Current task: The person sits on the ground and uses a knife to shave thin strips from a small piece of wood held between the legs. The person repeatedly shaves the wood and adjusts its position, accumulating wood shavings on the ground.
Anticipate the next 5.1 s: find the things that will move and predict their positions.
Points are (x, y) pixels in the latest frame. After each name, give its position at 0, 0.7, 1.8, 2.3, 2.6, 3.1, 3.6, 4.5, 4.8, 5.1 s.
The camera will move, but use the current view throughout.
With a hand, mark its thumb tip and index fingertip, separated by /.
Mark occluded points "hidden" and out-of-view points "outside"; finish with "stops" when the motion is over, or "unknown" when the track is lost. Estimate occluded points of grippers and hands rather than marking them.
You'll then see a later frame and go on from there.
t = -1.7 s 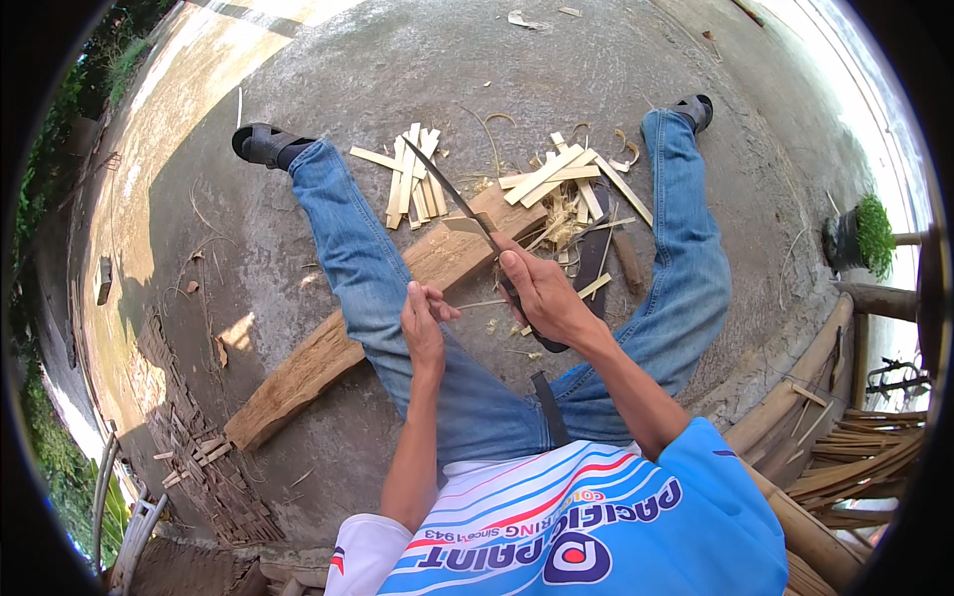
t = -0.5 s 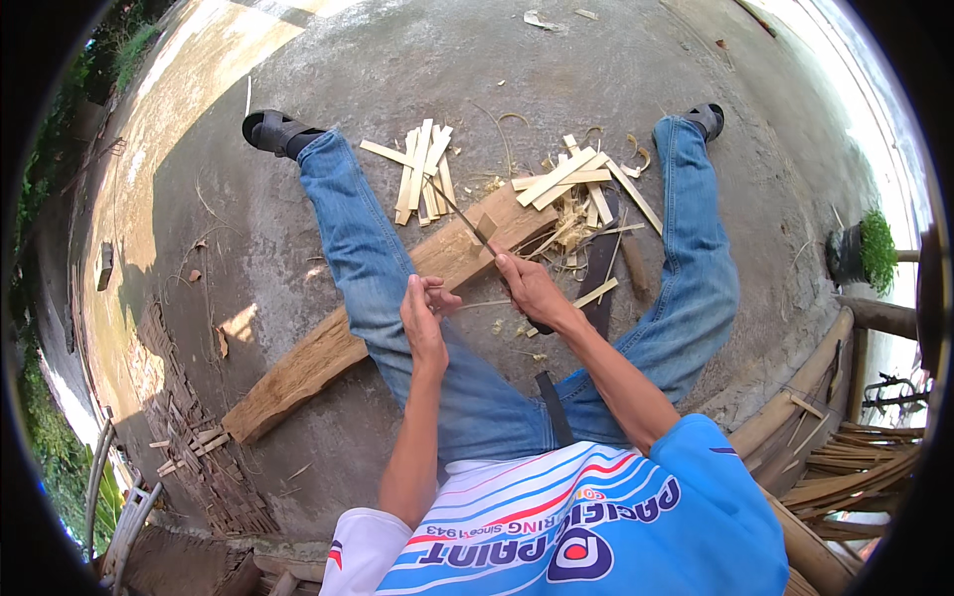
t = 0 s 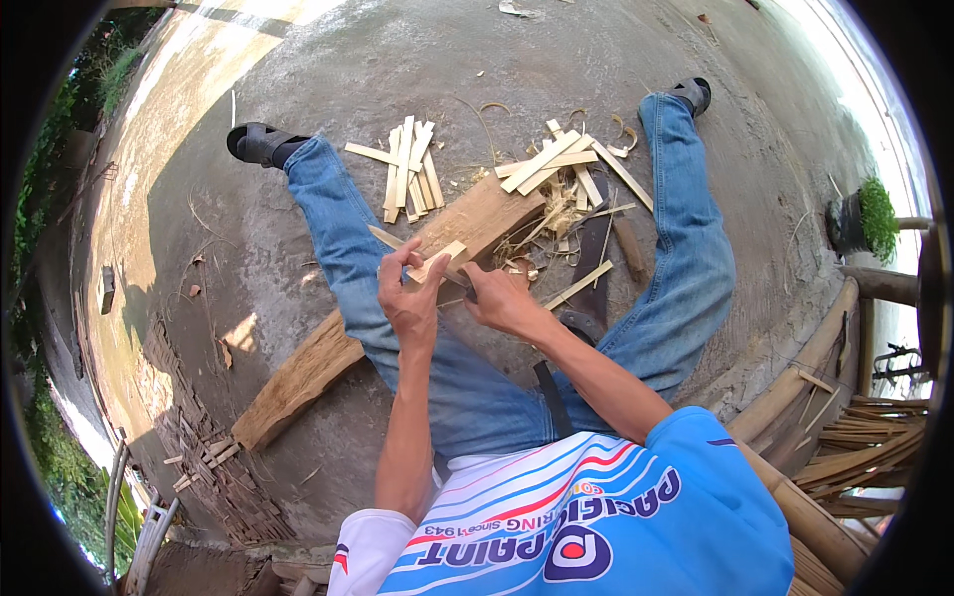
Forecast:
long knife with black handle: (447, 273) (444, 270) (460, 249) (460, 211) (475, 218) (456, 210) (452, 249) (455, 238) (462, 233) (456, 245)
flat pale bamboo strip: (437, 262) (440, 258) (434, 217) (468, 194) (481, 202) (459, 201) (432, 253) (428, 235) (439, 229) (429, 241)
left hand: (442, 260)/(419, 245) (444, 260)/(423, 236) (454, 207)/(425, 194) (365, 244)/(370, 233) (390, 249)/(399, 239) (406, 242)/(395, 225) (447, 245)/(434, 230) (445, 217)/(433, 206) (457, 215)/(444, 205) (441, 222)/(434, 212)
right hand: (466, 302)/(474, 276) (464, 304)/(473, 288) (461, 276)/(455, 233) (466, 245)/(468, 211) (480, 247)/(484, 219) (469, 247)/(472, 207) (476, 277)/(474, 244) (470, 270)/(472, 255) (475, 271)/(486, 257) (465, 272)/(472, 260)

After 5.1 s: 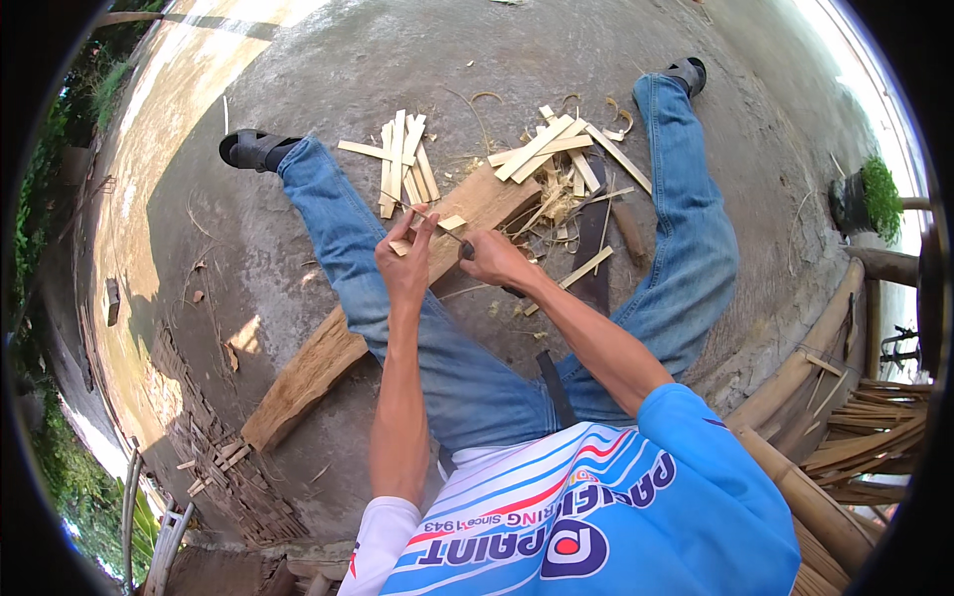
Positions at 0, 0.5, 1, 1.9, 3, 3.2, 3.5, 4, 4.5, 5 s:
long knife with black handle: (453, 238) (459, 233) (470, 228) (470, 237) (478, 245) (476, 248) (485, 258) (525, 243) (464, 291) (473, 282)
flat pale bamboo strip: (425, 237) (430, 231) (430, 228) (436, 230) (423, 259) (419, 266) (415, 260) stops
flat pale bamboo strip: hidden hidden hidden hidden (437, 233) (429, 239) (463, 232) (495, 200) stops
left hand: (435, 217)/(428, 207) (446, 211)/(435, 201) (451, 207)/(443, 200) (454, 212)/(445, 207) (437, 238)/(432, 233) (429, 248)/(429, 249) (414, 234)/(413, 219) (376, 250)/(396, 255) (378, 257)/(415, 278) (379, 257)/(416, 280)
right hand: (464, 265)/(471, 253) (467, 262)/(473, 252) (480, 256)/(485, 250) (481, 265)/(485, 258) (490, 278)/(500, 264) (487, 285)/(492, 275) (494, 283)/(496, 268) (508, 264)/(524, 239) (478, 314)/(488, 297) (490, 305)/(501, 290)

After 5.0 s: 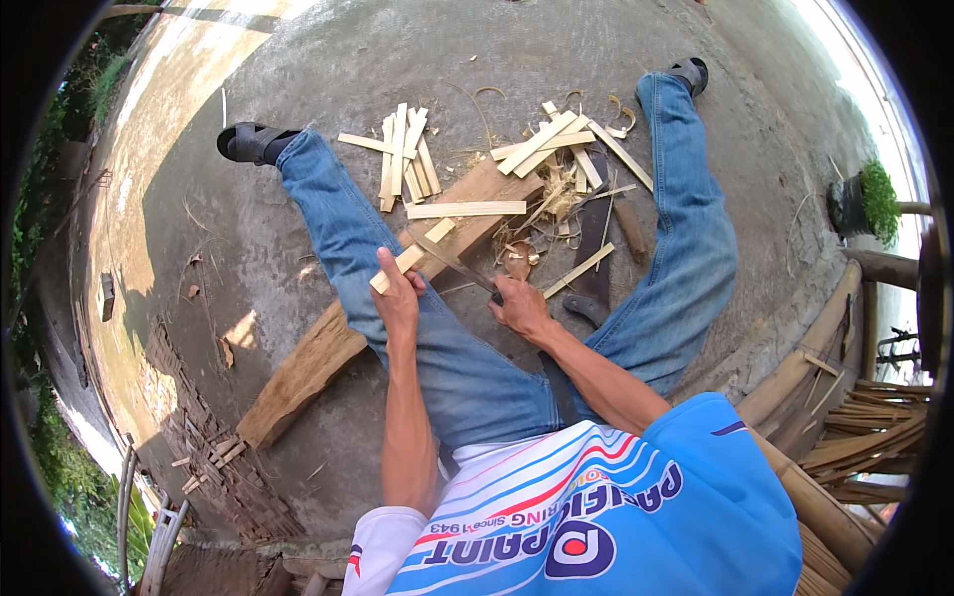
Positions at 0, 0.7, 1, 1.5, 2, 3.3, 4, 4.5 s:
long knife with black handle: (474, 277) (512, 255) (489, 271) (485, 271) (500, 245) (548, 218) (505, 249) (532, 228)
flat pale bamboo strip: (413, 253) (407, 234) (409, 241) (408, 245) (420, 211) (451, 235) (454, 247) (421, 222)
left hand: (380, 250)/(417, 273) (387, 219)/(401, 224) (394, 234)/(405, 249) (400, 235)/(413, 239) (425, 225)/(432, 222) (456, 267)/(444, 255) (456, 277)/(446, 267) (411, 219)/(437, 205)
right hand: (491, 300)/(502, 285) (509, 291)/(517, 281) (488, 293)/(500, 276) (486, 297)/(497, 288) (493, 272)/(507, 270) (542, 240)/(553, 239) (517, 272)/(536, 263) (532, 248)/(543, 247)

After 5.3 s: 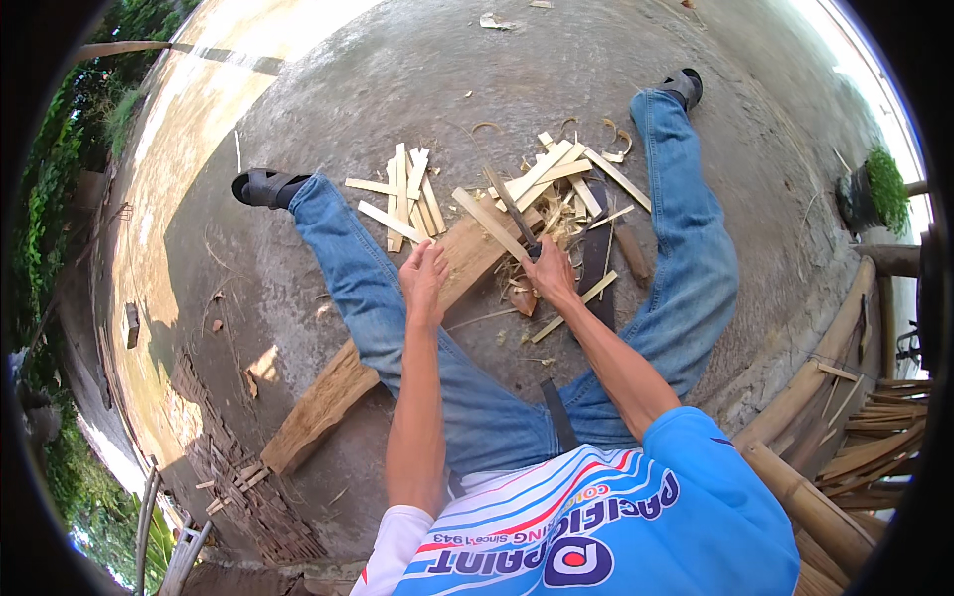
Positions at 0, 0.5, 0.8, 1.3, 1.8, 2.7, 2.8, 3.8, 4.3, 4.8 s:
long knife with black handle: (522, 226) (514, 258) (491, 288) (446, 307) (470, 298) (500, 288) (500, 288) (485, 303) (482, 304) (470, 312)
flat pale bamboo strip: (490, 223) (414, 253) (417, 270) (416, 276) (417, 276) (416, 264) (417, 264) (427, 280) (408, 288) (409, 287)
left hand: (430, 242)/(423, 241) (399, 242)/(399, 233) (395, 271)/(400, 262) (397, 280)/(403, 271) (397, 282)/(405, 275) (400, 249)/(404, 253) (400, 249)/(405, 256) (406, 280)/(411, 268) (390, 290)/(387, 284) (392, 292)/(398, 286)
right hand: (522, 258)/(539, 251) (501, 291)/(517, 276) (484, 315)/(503, 306) (457, 336)/(475, 331) (479, 320)/(498, 319) (494, 306)/(501, 324) (495, 305)/(501, 324) (481, 318)/(497, 325) (481, 328)/(496, 322) (482, 334)/(493, 324)

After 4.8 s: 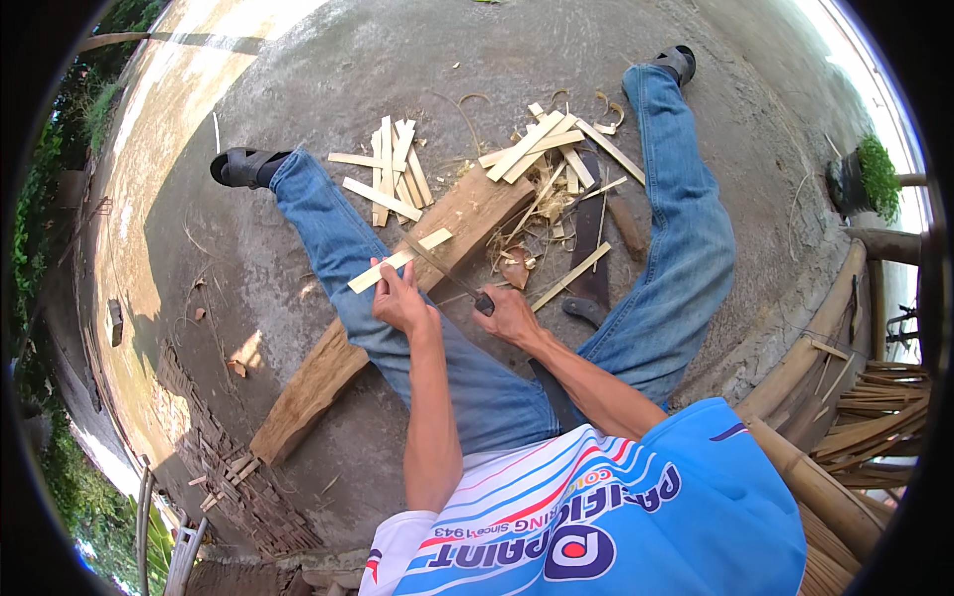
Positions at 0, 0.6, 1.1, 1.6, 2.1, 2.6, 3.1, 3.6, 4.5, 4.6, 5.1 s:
long knife with black handle: (462, 286) (481, 267) (471, 252) (535, 211) (484, 261) (473, 264) (447, 273) (465, 275) (482, 267) (474, 274) (489, 264)
flat pale bamboo strip: (400, 259) (396, 208) (440, 221) (456, 244) (429, 250) (401, 234) (403, 229) (402, 234) (406, 231) (403, 236) (388, 183)
left hand: (381, 266)/(388, 260) (413, 215)/(418, 204) (443, 263)/(452, 264) (449, 287)/(461, 285) (418, 278)/(398, 253) (382, 249)/(390, 245) (377, 226)/(392, 240) (375, 234)/(389, 232) (379, 233)/(391, 230) (377, 238)/(389, 236) (383, 218)/(388, 220)
right hand: (475, 309)/(485, 298) (483, 297)/(495, 301) (506, 266)/(512, 247) (532, 244)/(545, 245) (494, 287)/(510, 279) (474, 290)/(492, 286) (455, 297)/(470, 293) (463, 294)/(479, 299) (477, 290)/(492, 293) (476, 293)/(492, 294) (486, 279)/(499, 284)

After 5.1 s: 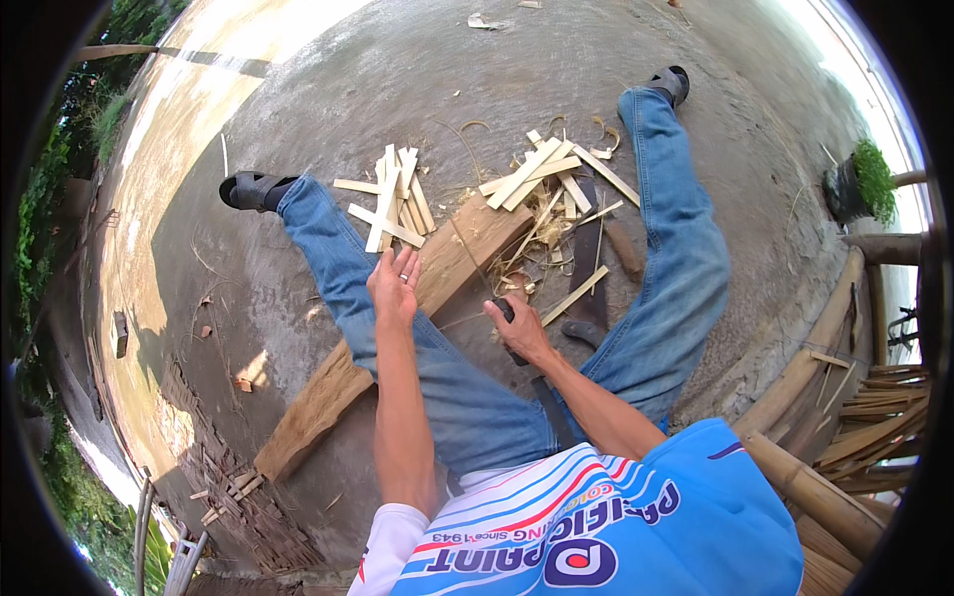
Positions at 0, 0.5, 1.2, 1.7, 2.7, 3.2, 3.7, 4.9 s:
long knife with black handle: (489, 289) (545, 172) (560, 266) (505, 280) (478, 250) (480, 249) (477, 252) (468, 262)
flat pale bamboo slat: (538, 176) (538, 178) (532, 272) (463, 275) (467, 261) (468, 261) (466, 262) (450, 294)
left hand: (386, 245)/(391, 247) (461, 298)/(469, 295) (485, 286)/(492, 288) (458, 248)/(449, 240) (481, 257)/(475, 229) (483, 257)/(476, 224) (482, 257)/(473, 227) (443, 292)/(425, 284)
right hand: (485, 304)/(499, 309) (518, 195)/(547, 197) (529, 304)/(543, 297) (501, 318)/(520, 298) (495, 271)/(476, 243) (499, 269)/(481, 243) (492, 274)/(481, 245) (483, 281)/(471, 254)

